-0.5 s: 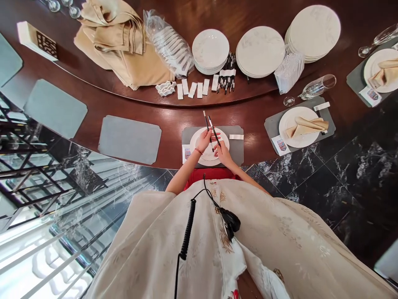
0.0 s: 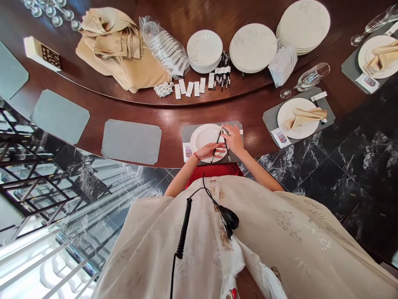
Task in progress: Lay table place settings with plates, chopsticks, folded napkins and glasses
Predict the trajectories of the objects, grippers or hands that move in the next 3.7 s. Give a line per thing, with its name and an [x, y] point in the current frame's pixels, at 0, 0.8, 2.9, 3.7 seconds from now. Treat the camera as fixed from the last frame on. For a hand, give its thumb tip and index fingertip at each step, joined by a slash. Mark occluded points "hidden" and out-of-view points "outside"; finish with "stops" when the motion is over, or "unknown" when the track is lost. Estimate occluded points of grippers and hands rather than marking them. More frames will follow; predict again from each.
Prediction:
left hand: [220, 142]/[225, 145] [227, 149]/[225, 151] [201, 136]/[202, 140] [201, 131]/[202, 135]
right hand: [222, 138]/[216, 134] [226, 142]/[225, 142] [276, 69]/[276, 70] [277, 48]/[281, 47]

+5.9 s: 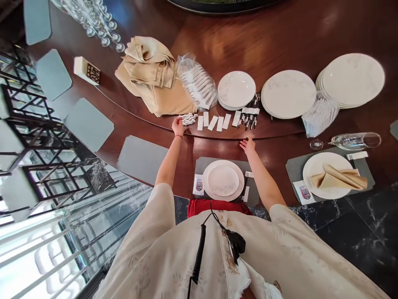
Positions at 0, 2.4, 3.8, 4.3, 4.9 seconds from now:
beige cloth napkin: hidden hidden [1, 177] outside [28, 195]
heap of beige napkins: [151, 73] hidden [118, 90] stops

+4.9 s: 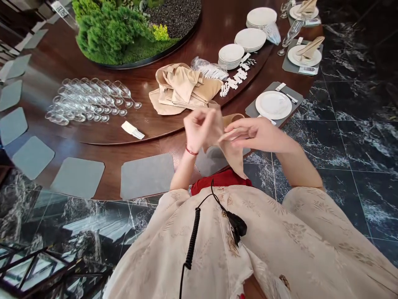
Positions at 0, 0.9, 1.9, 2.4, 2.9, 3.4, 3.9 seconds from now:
beige cloth napkin: [225, 141] [240, 126] [223, 96] [213, 136] [215, 147] stops
left hand: [211, 107]/[209, 116] [250, 115]/[249, 115] [191, 80]/[192, 86] [210, 166]/[211, 170] [210, 176]/[212, 177] [208, 171]/[210, 173] [207, 170]/[209, 173]

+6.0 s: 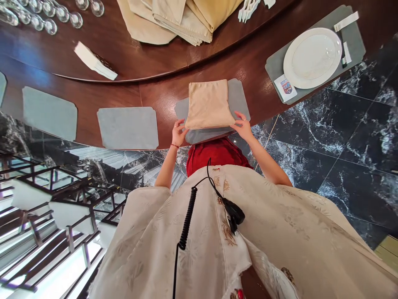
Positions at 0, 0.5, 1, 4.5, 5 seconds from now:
beige cloth napkin: [209, 105] [212, 112] [214, 121] [222, 126] [219, 130]
left hand: [191, 127]/[187, 130] [201, 124]/[198, 129] [198, 133]/[194, 132] unknown
right hand: [228, 124]/[231, 125] [231, 124]/[231, 127] [227, 134]/[230, 134] [226, 123]/[227, 127] [223, 135]/[224, 130]

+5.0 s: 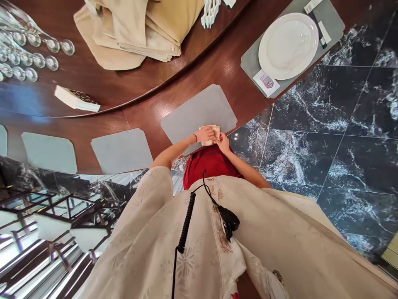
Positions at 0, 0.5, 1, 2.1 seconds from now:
beige cloth napkin: [211, 135] [207, 133] [207, 135] [258, 110]
left hand: [211, 137]/[213, 141] [209, 139]/[207, 142] [211, 131]/[213, 131] [263, 113]/[270, 102]
right hand: [216, 138]/[216, 133] [209, 140]/[203, 138] [213, 142]/[207, 139] [258, 103]/[257, 104]

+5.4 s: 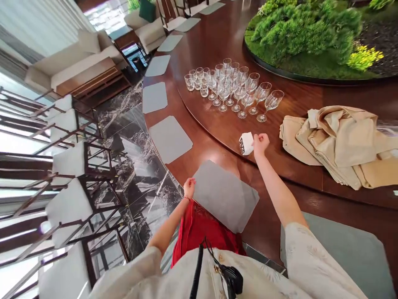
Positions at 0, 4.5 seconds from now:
left hand: [196, 179]/[197, 178] outside

